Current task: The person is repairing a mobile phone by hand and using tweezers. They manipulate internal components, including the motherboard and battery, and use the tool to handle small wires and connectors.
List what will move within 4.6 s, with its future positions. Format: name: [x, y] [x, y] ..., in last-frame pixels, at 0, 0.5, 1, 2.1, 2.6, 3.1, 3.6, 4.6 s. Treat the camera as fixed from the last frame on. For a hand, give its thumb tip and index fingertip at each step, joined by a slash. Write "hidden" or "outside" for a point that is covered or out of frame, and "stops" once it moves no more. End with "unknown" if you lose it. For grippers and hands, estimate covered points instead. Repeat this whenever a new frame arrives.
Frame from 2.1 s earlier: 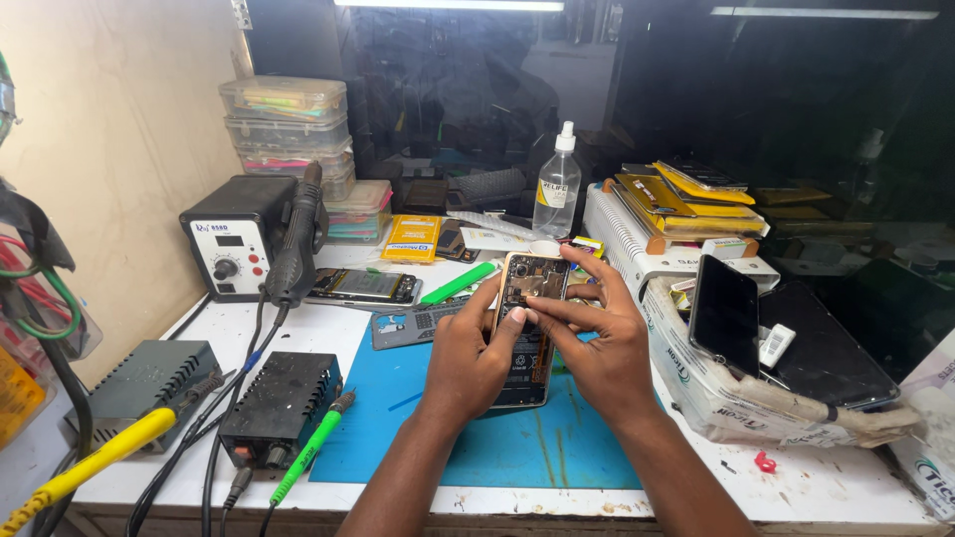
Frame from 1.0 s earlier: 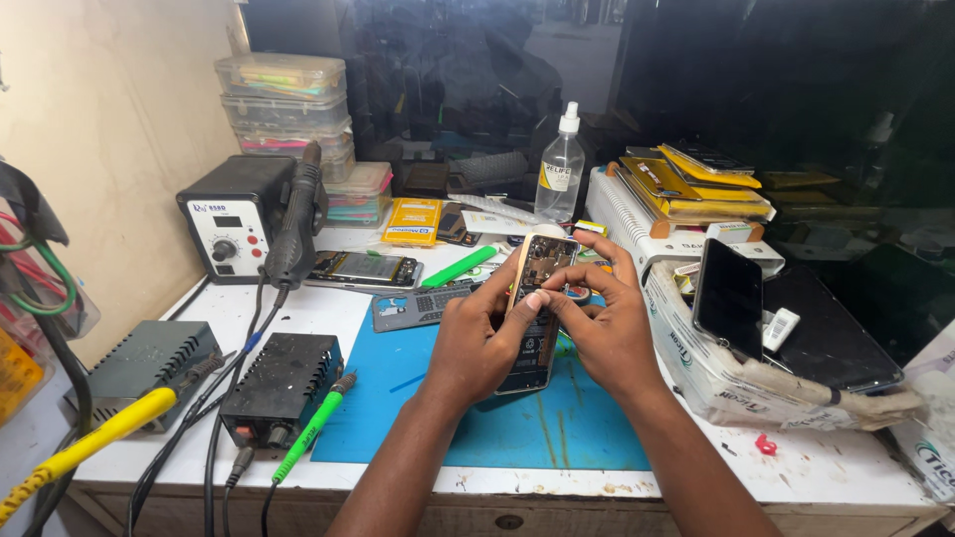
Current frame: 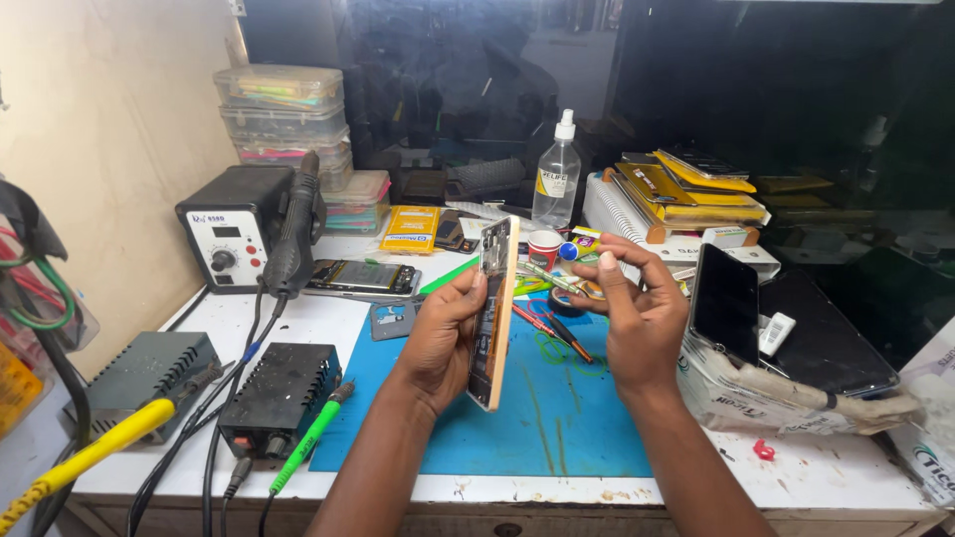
opened smartphone with exposed battery and motherboard: [494, 313] [497, 312] [520, 322] [525, 323] [530, 322] [521, 322] stops
left hand: [482, 274]/[510, 266] [494, 283]/[484, 256] [517, 312]/[510, 262] [527, 316]/[523, 267] [526, 322]/[523, 267] [516, 302]/[514, 265] [513, 297]/[512, 270] [511, 295]/[511, 274]
right hand: [607, 261]/[601, 249] [550, 293]/[553, 278] [532, 307]/[532, 290] [534, 312]/[537, 289] [537, 307]/[551, 299] [530, 312]/[532, 292] [553, 310]/[540, 286] [548, 314]/[544, 298]

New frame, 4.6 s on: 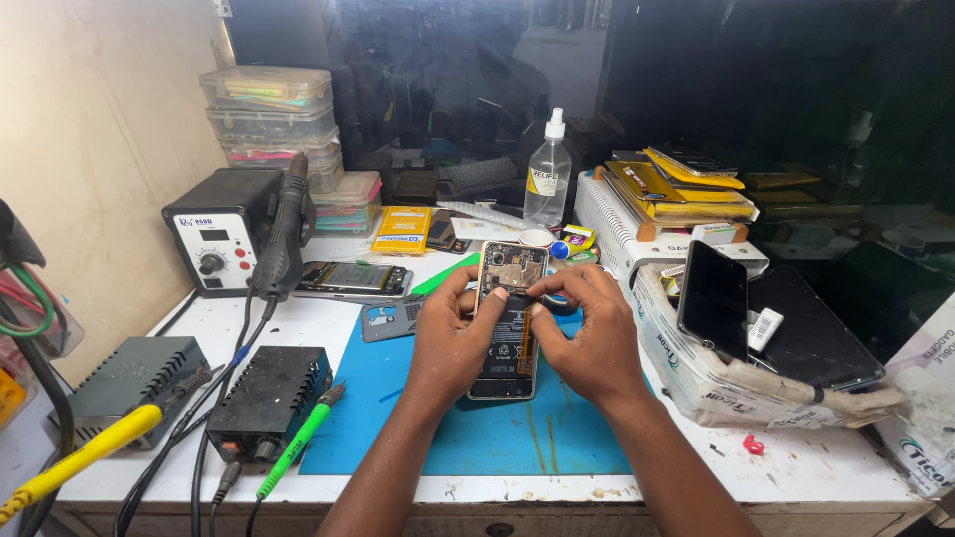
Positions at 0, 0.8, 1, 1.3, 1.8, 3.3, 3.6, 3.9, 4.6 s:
opened smartphone with exposed battery and motherboard: [507, 319] [495, 324] [495, 324] [494, 323] [492, 323] [480, 273] [434, 276] [433, 280] [415, 282]
left hand: [501, 292]/[502, 270] [505, 287]/[489, 277] [504, 294]/[487, 278] [504, 292]/[489, 271] [500, 292]/[489, 270] [487, 248]/[475, 228] [438, 248]/[434, 232] [432, 251]/[434, 238] [404, 250]/[401, 241]
right hand: [539, 311]/[535, 294] [523, 306]/[534, 282] [521, 308]/[532, 286] [521, 312]/[522, 297] [519, 312]/[512, 294] [582, 273]/[584, 264] [595, 271]/[595, 262] [575, 277]/[577, 266] [580, 272]/[583, 266]

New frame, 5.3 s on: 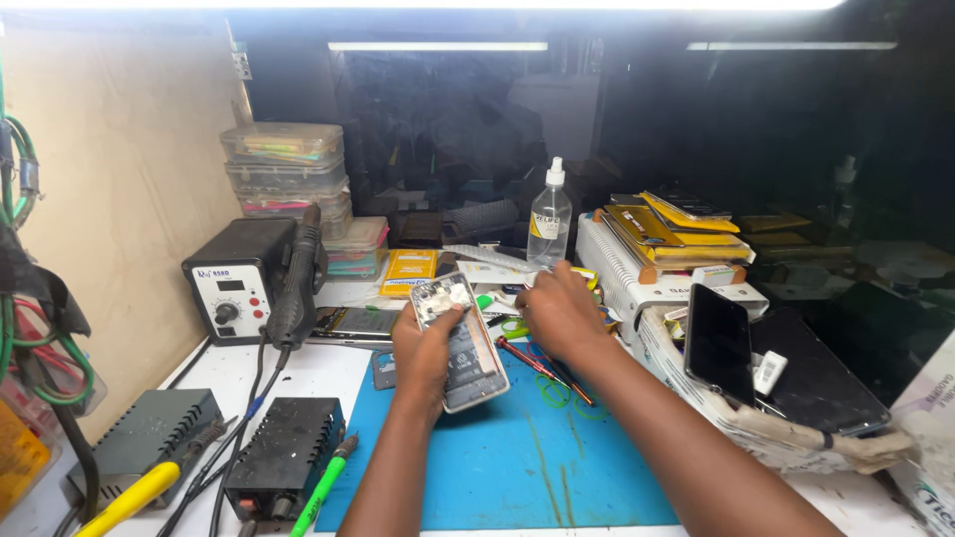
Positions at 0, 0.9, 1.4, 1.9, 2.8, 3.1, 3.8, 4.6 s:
opened smartphone with exposed battery and motherboard: [460, 342] [487, 350] [494, 356] [491, 353] [456, 340] [467, 345] [485, 350] [472, 349]
silver metal tweezers: hidden hidden [576, 270] [583, 251] [538, 327] [554, 366] stops
left hand: [459, 306]/[452, 294] [494, 315]/[481, 299] [502, 324]/[490, 305] [501, 323]/[490, 300] [448, 296]/[450, 294] [462, 303]/[461, 299] [490, 304]/[496, 307] [476, 300]/[479, 295]
right hand: [526, 310]/[520, 306] [538, 267]/[540, 266] [610, 236]/[593, 252] [557, 260]/[572, 251] [531, 345]/[555, 356] [574, 303]/[585, 306] [722, 342]/[732, 343] [510, 302]/[509, 295]

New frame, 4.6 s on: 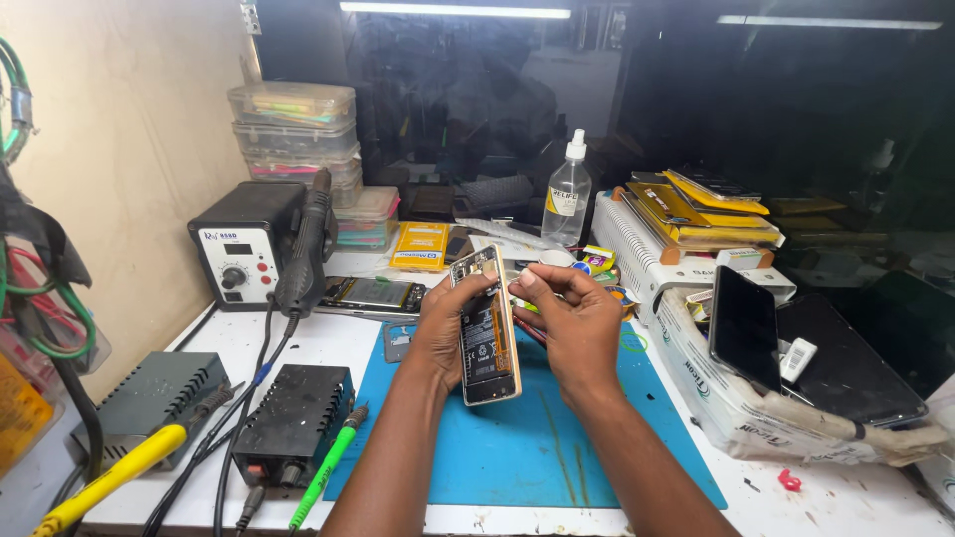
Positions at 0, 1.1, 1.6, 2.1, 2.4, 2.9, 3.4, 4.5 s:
opened smartphone with exposed battery and motherboard: [485, 325] [492, 330] [484, 330] [492, 333] [492, 332] [495, 332] [499, 333] [508, 337]
silver metal tweezers: [568, 348] [568, 348] [568, 348] [568, 348] [568, 348] [568, 348] hidden [600, 246]
left hand: [491, 275]/[494, 270] [504, 281]/[501, 275] [491, 279]/[492, 273] [503, 285]/[502, 277] [505, 283]/[502, 275] [507, 286]/[503, 275] [510, 289]/[503, 279] [519, 300]/[509, 282]
right hand: [528, 279]/[526, 271] [528, 287]/[528, 276] [570, 272]/[570, 258] [762, 384]/[763, 362] [763, 392]/[765, 372] [728, 373]/[725, 350] [562, 337]/[568, 332] [569, 262]/[571, 250]

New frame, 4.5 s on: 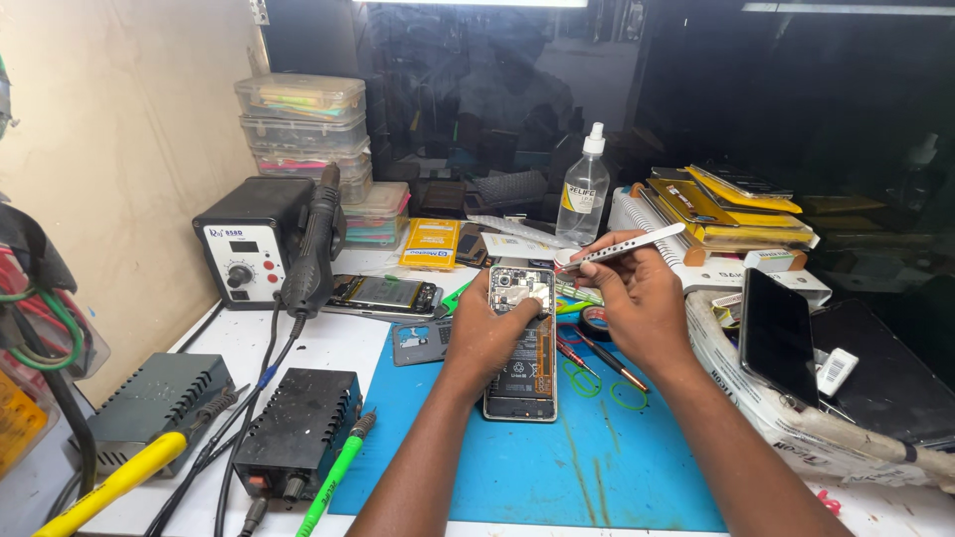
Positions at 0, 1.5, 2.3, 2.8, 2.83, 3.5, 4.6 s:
opened smartphone with exposed battery and motherboard: [522, 342] [526, 346] [517, 338] [547, 358] [548, 358] [550, 259] [470, 290]
silver metal tweezers: [621, 248] [622, 249] [624, 245] [657, 226] [664, 225] hidden [574, 273]
left hand: [535, 303]/[524, 284] [544, 305]/[534, 284] [522, 292]/[516, 271] [563, 352]/[544, 289] [566, 355]/[547, 288] [455, 240]/[521, 261] [443, 244]/[466, 242]
right hand: [588, 264]/[589, 251] [593, 267]/[590, 254] [586, 263]/[594, 244] [640, 235]/[622, 244] [640, 234]/[621, 246] [605, 260]/[609, 265] [549, 299]/[544, 288]

